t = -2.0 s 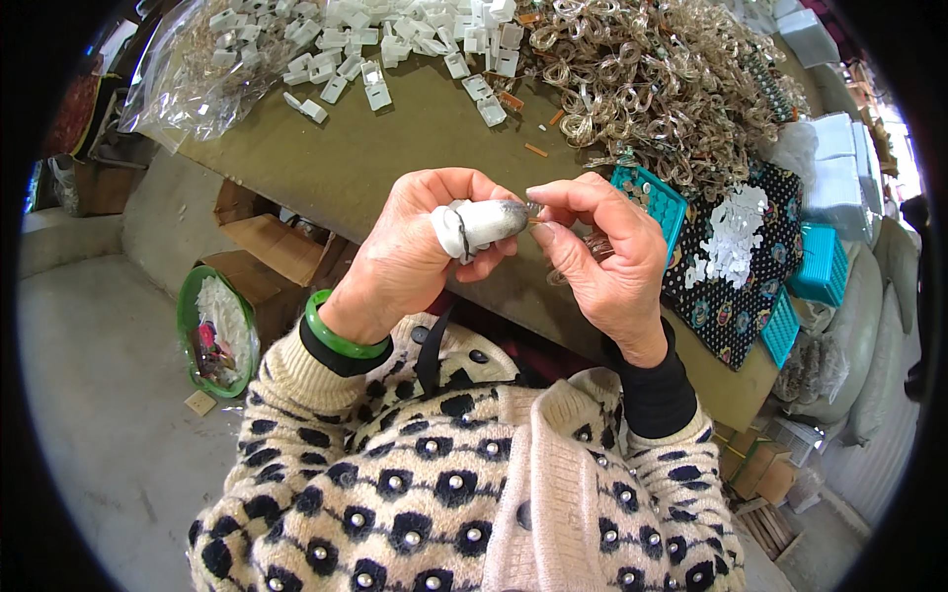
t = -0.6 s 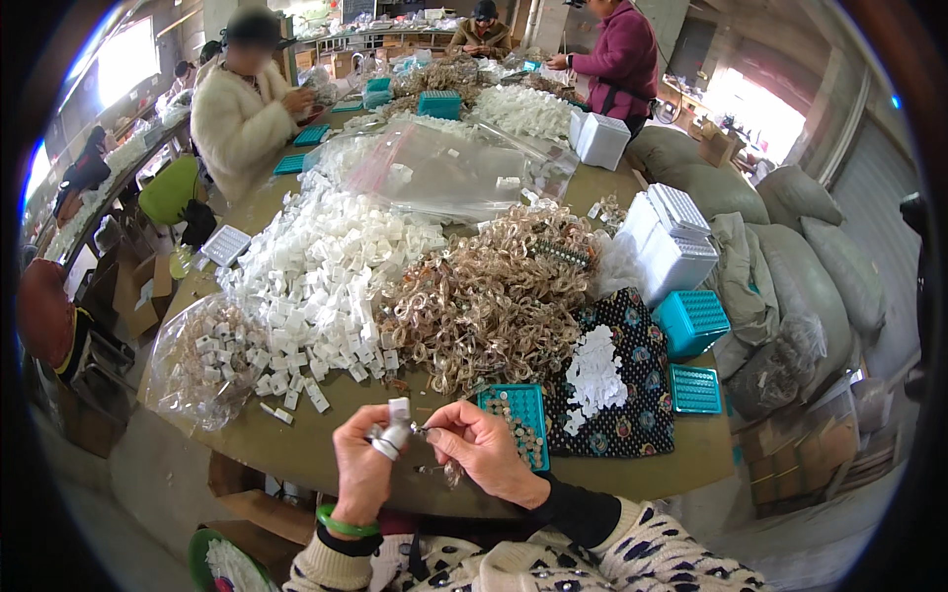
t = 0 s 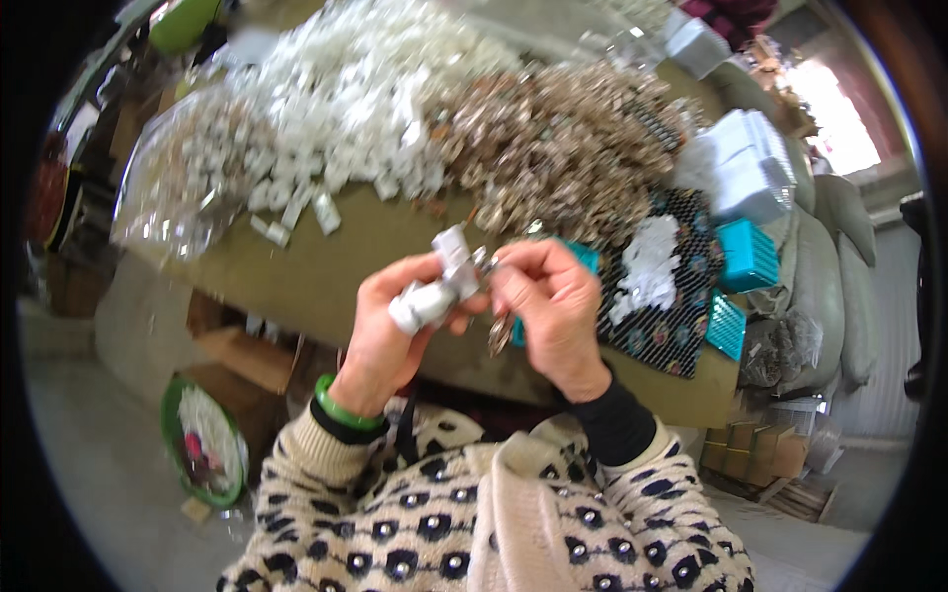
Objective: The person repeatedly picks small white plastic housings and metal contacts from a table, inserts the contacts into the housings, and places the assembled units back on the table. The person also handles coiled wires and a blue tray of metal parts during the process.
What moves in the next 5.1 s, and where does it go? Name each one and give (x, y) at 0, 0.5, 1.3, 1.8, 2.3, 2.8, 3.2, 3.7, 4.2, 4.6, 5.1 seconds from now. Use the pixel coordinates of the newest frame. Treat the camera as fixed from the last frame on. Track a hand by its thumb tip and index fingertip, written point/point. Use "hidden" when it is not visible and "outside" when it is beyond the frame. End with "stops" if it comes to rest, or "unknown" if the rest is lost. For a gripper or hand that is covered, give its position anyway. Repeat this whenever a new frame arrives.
coiled light wire with metal contact: (499, 329) (489, 330) hidden hidden (479, 333) (465, 281) (482, 289) (470, 290) (492, 330) (489, 317) hidden
white hinged plastic housing: (455, 259) (462, 258) (452, 269) (446, 260) (427, 251) (438, 254) (457, 261) (432, 242) (475, 292) (480, 272) (488, 270)
left hand: (438, 275)/(459, 267) (450, 288)/(451, 252) (449, 295)/(438, 275) (430, 276)/(444, 261) (417, 262)/(437, 240) (424, 267)/(437, 249) (441, 278)/(452, 255) (423, 263)/(432, 233) (478, 302)/(470, 293) (466, 286)/(476, 267) (477, 292)/(483, 261)
right hand: (500, 275)/(499, 266) (500, 278)/(499, 272) (485, 312)/(481, 297) (481, 284)/(484, 282) (474, 287)/(481, 278) (694, 450)/(702, 385) (774, 384)/(781, 257) (601, 258)/(595, 247) (561, 256)/(564, 254) (566, 256)/(564, 251) (552, 256)/(550, 246)

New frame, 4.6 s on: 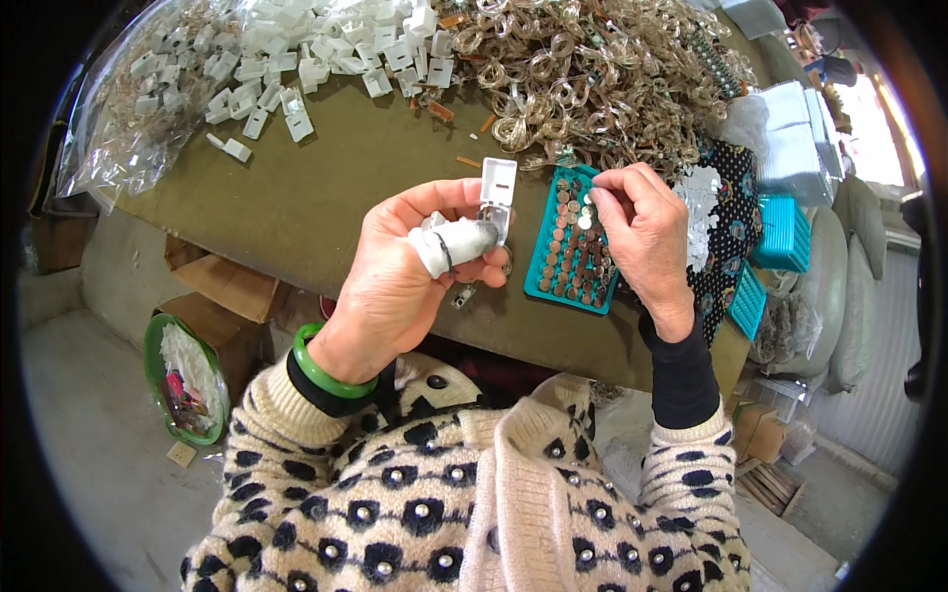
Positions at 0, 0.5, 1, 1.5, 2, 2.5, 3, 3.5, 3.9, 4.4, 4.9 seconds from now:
coiled light wire with metal contact: (502, 262) hidden hidden hidden (511, 272) (512, 266) hidden hidden hidden hidden (494, 317)
white hinged plastic housing: (496, 200) (506, 199) (526, 205) (528, 208) (504, 206) (521, 195) (525, 199) (524, 210) (505, 206) (520, 220) (510, 238)
coiled light wire with metal contact: (464, 296) (469, 293) (478, 298) (487, 302) (497, 307) (514, 287) (512, 294) hidden hidden hidden hidden
silver button cell: (588, 198) (573, 186) (541, 223) (528, 225) hidden hidden hidden hidden hidden hidden hidden
silver button cell: hidden hidden hidden hidden hidden (586, 208) (533, 215) hidden hidden hidden hidden
left hand: (476, 218)/(489, 192) (489, 227)/(499, 185) (517, 241)/(518, 201) (517, 246)/(520, 206) (485, 220)/(499, 200) (483, 218)/(510, 182) (490, 223)/(505, 199) (482, 233)/(494, 215) (467, 224)/(478, 212) (477, 222)/(494, 209) (479, 219)/(484, 210)
right hand: (599, 191)/(598, 185) (581, 189)/(580, 176) (556, 231)/(557, 216) (544, 229)/(542, 215) (605, 203)/(605, 190) (592, 211)/(596, 204) (541, 214)/(551, 204) (526, 234)/(530, 189) (511, 209)/(504, 144) (539, 197)/(544, 177) (498, 246)/(502, 202)

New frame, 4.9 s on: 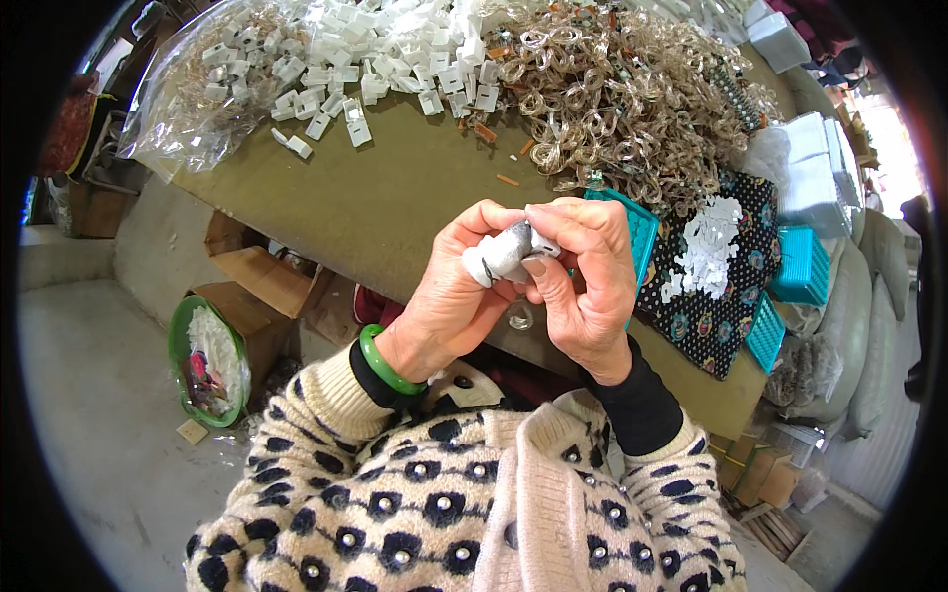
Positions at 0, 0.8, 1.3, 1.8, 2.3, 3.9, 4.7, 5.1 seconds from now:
coiled light wire with metal contact: (520, 315) (512, 205) (532, 233) (544, 238) (544, 271) (458, 233) hidden hidden
white hinged plastic housing: (539, 246) (480, 190) (507, 212) (522, 217) (531, 245) (393, 210) (222, 63) hidden
coiled light wire with metal contact: hidden (518, 310) (511, 314) (511, 314) (511, 314) (511, 314) (486, 281) (535, 252)
small white plastic tab: hidden hidden hidden (696, 262) (591, 240) hidden hidden hidden
left hand: (513, 227)/(518, 221) (448, 192)/(462, 168) (476, 210)/(492, 186) (490, 211)/(510, 187) (495, 227)/(527, 211) (349, 191)/(391, 156) (203, 61)/(226, 20) (332, 153)/(360, 128)
right hand: (529, 253)/(534, 212) (674, 267)/(676, 251) (670, 277)/(674, 272) (695, 264)/(696, 264) (602, 247)/(603, 238) (534, 304)/(536, 288) (509, 318)/(506, 308) (530, 276)/(537, 262)

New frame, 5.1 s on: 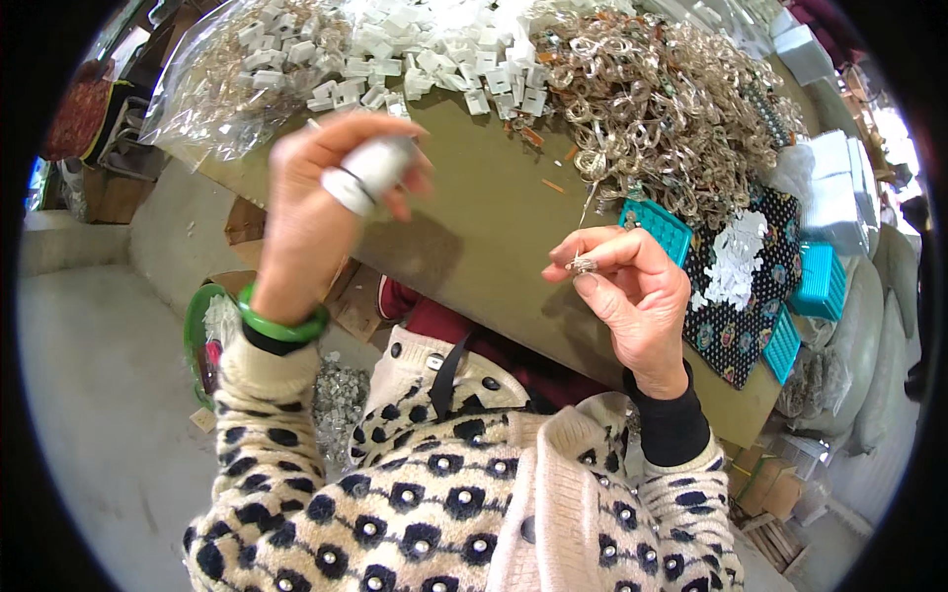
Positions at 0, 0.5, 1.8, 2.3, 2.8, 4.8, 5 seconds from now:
coiled light wire with metal contact: (582, 260) (590, 271) (582, 299) (550, 290) (550, 293) hidden hidden
white hinged plastic housing: (400, 117) (400, 117) (400, 117) (400, 117) (449, 139) (554, 244) (552, 239)
left hand: (380, 149)/(412, 125) (577, 259)/(590, 233) (551, 298)/(561, 304) (499, 261)/(526, 281) (434, 156)/(439, 134) (557, 267)/(552, 247) (550, 259)/(553, 241)
right hand: (575, 283)/(583, 270) (587, 293)/(597, 263) (588, 299)/(595, 300) (550, 303)/(558, 292) (558, 303)/(564, 293) (584, 286)/(583, 279) (586, 281)/(586, 274)

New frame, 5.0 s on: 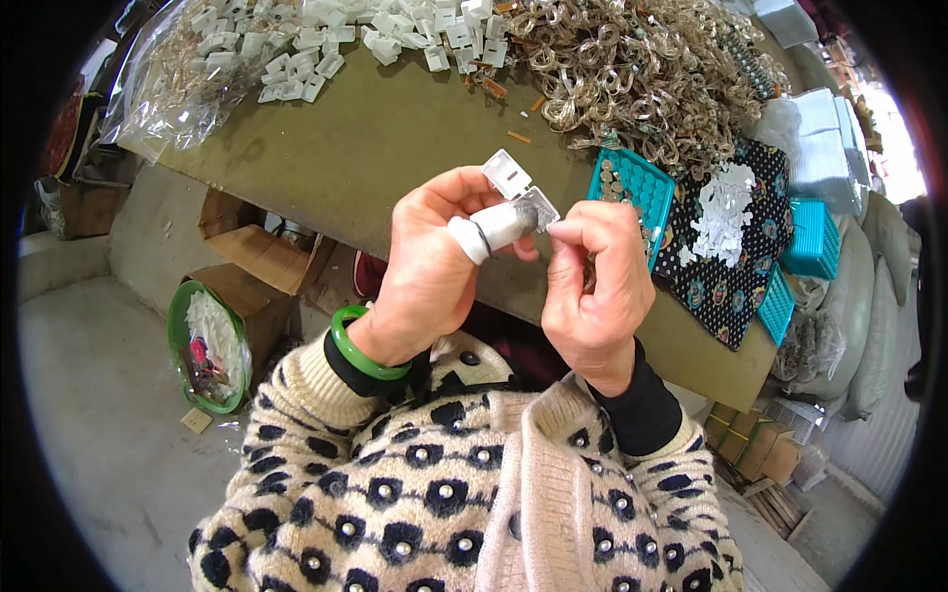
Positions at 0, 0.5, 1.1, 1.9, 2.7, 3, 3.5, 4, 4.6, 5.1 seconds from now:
coiled light wire with metal contact: hidden (536, 253) (526, 291) hidden hidden hidden (540, 298) (549, 285) (548, 297) (568, 307)
white hinged plastic housing: (520, 189) (526, 193) (528, 207) (527, 218) (579, 206) (586, 215) (559, 219) (565, 190) (575, 205) (610, 230)
silver button cell: hidden hidden hidden (615, 179) (572, 220) (591, 225) hidden hidden hidden hidden
silver button cell: hidden hidden hidden hidden hidden hidden hidden (604, 183) (575, 220) hidden
left hand: (520, 212)/(522, 193) (528, 211)/(524, 171) (504, 228)/(515, 205) (537, 229)/(537, 217) (566, 240)/(567, 205) (568, 241)/(570, 210) (550, 235)/(551, 220) (530, 205)/(556, 186) (543, 225)/(562, 203) (574, 251)/(586, 226)
right hand: (562, 235)/(560, 225) (550, 234)/(567, 219) (618, 165)/(624, 161) (625, 183)/(620, 172) (591, 233)/(589, 216) (599, 234)/(604, 222) (614, 200)/(619, 185) (610, 188)/(616, 184) (585, 225)/(592, 214) (610, 251)/(614, 219)

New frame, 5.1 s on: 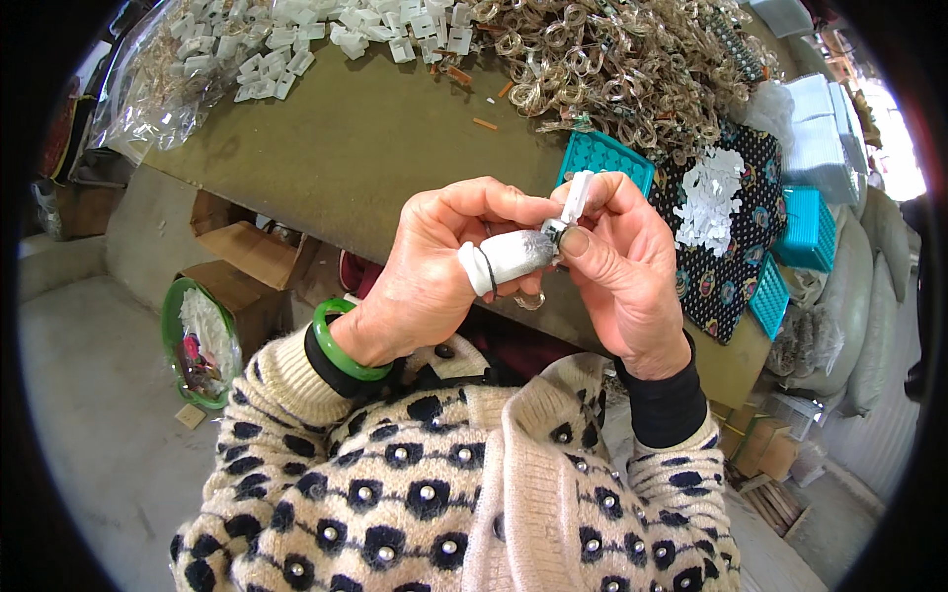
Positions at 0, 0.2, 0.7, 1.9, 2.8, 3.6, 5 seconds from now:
coiled light wire with metal contact: (529, 296) (535, 297) (516, 298) (491, 300) hidden hidden (512, 295)
white hinged plastic housing: (567, 213) (562, 214) (546, 218) (502, 232) (521, 217) (519, 217) (531, 242)
small white plastic tab: hidden hidden hidden hidden hidden (644, 210) (555, 237)
left hand: (534, 236)/(547, 211) (530, 233)/(540, 219) (504, 220)/(524, 205) (479, 203)/(490, 202) (489, 212)/(509, 191) (494, 209)/(513, 192) (497, 225)/(525, 208)
right hand: (571, 236)/(578, 203) (566, 230)/(564, 171) (569, 205)/(573, 182) (502, 257)/(510, 200) (637, 218)/(641, 209) (652, 207)/(649, 199) (565, 235)/(573, 230)

